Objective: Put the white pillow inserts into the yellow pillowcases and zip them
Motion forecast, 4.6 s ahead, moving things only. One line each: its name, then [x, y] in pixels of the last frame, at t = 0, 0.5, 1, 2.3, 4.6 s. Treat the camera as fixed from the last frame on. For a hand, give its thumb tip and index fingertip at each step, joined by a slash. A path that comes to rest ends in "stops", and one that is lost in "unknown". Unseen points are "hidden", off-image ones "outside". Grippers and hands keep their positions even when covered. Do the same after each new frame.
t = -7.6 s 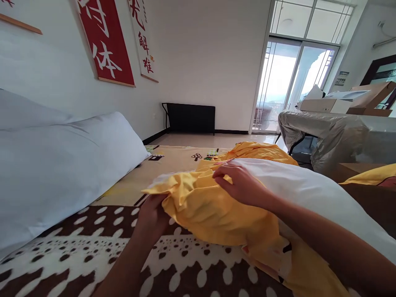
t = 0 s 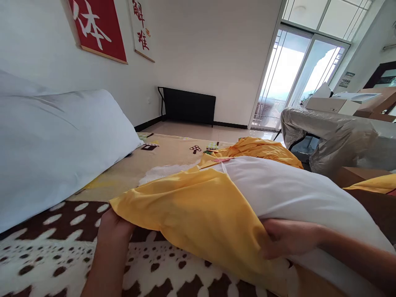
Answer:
yellow pillowcase with carrot print: [207, 213] [212, 213] [224, 207] [222, 207] [219, 204]
right hand: [267, 261]/[258, 256] [251, 199]/[244, 194] [245, 174]/[248, 173] [246, 179]/[250, 182] [247, 183]/[251, 184]

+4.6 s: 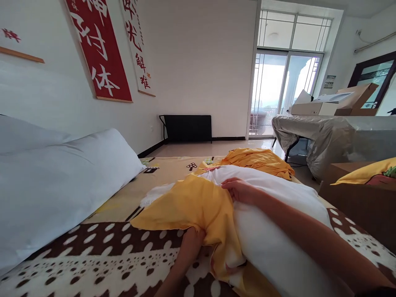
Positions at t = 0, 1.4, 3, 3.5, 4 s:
yellow pillowcase with carrot print: [201, 210] [186, 204] [188, 180] [176, 195] [172, 200]
white pillow insert: [278, 227] [273, 210] [273, 176] [261, 185] [265, 184]
left hand: [200, 230]/[200, 237] [232, 202]/[232, 187] unknown
right hand: [219, 189]/[223, 190] [231, 178]/[232, 177] [230, 161]/[226, 158] [177, 159]/[176, 163] [171, 180]/[175, 175]

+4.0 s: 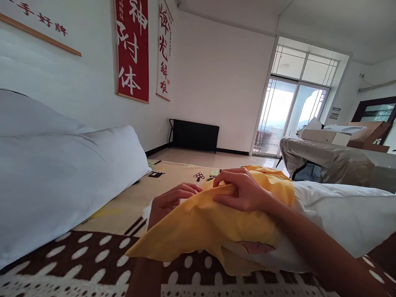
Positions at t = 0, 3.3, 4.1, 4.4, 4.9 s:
yellow pillowcase with carrot print: [217, 224] [222, 223] [225, 224] [224, 218] [222, 216]
white pillow insert: [322, 219] [332, 218] [328, 214] stops
left hand: [191, 206]/[196, 203] [183, 190]/[186, 197] unknown
right hand: [214, 197]/[217, 192] [203, 181]/[201, 185] [209, 200]/[213, 203] [210, 186]/[201, 185] [207, 173]/[207, 173]

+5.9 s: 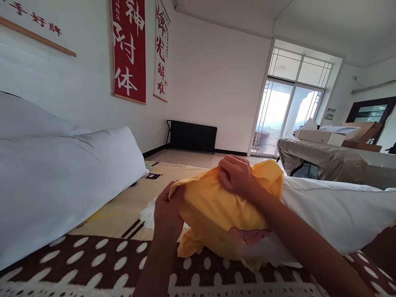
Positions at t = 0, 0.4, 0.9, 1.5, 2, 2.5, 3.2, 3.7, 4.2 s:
yellow pillowcase with carrot print: [220, 210] [240, 195] [225, 216] [228, 209] [228, 209] [229, 213] [230, 210] [226, 207] [229, 214]
white pillow insert: [322, 212] [327, 215] [327, 215] [324, 212] [320, 212] [325, 215] [321, 212] [312, 210] [323, 214]
left hand: [185, 184]/[184, 188] [183, 186]/[179, 190] [201, 204]/[198, 197] [214, 201]/[213, 201] [207, 205]/[208, 198] unknown
right hand: [223, 170]/[223, 176] [195, 188]/[186, 178] [211, 176]/[204, 176] [220, 166]/[213, 165] [221, 167]/[218, 168] [217, 177]/[212, 180] [217, 170]/[212, 170] [213, 165]/[212, 166] [198, 181]/[195, 185]

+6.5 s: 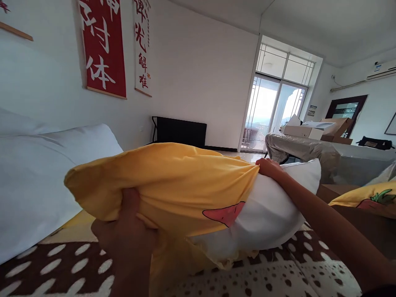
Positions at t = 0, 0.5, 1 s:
yellow pillowcase with carrot print: [173, 190] [154, 192] [157, 198]
white pillow insert: [269, 210] [273, 225] [269, 215]
right hand: [257, 167]/[258, 168] [275, 161]/[270, 159] [257, 158]/[250, 155]

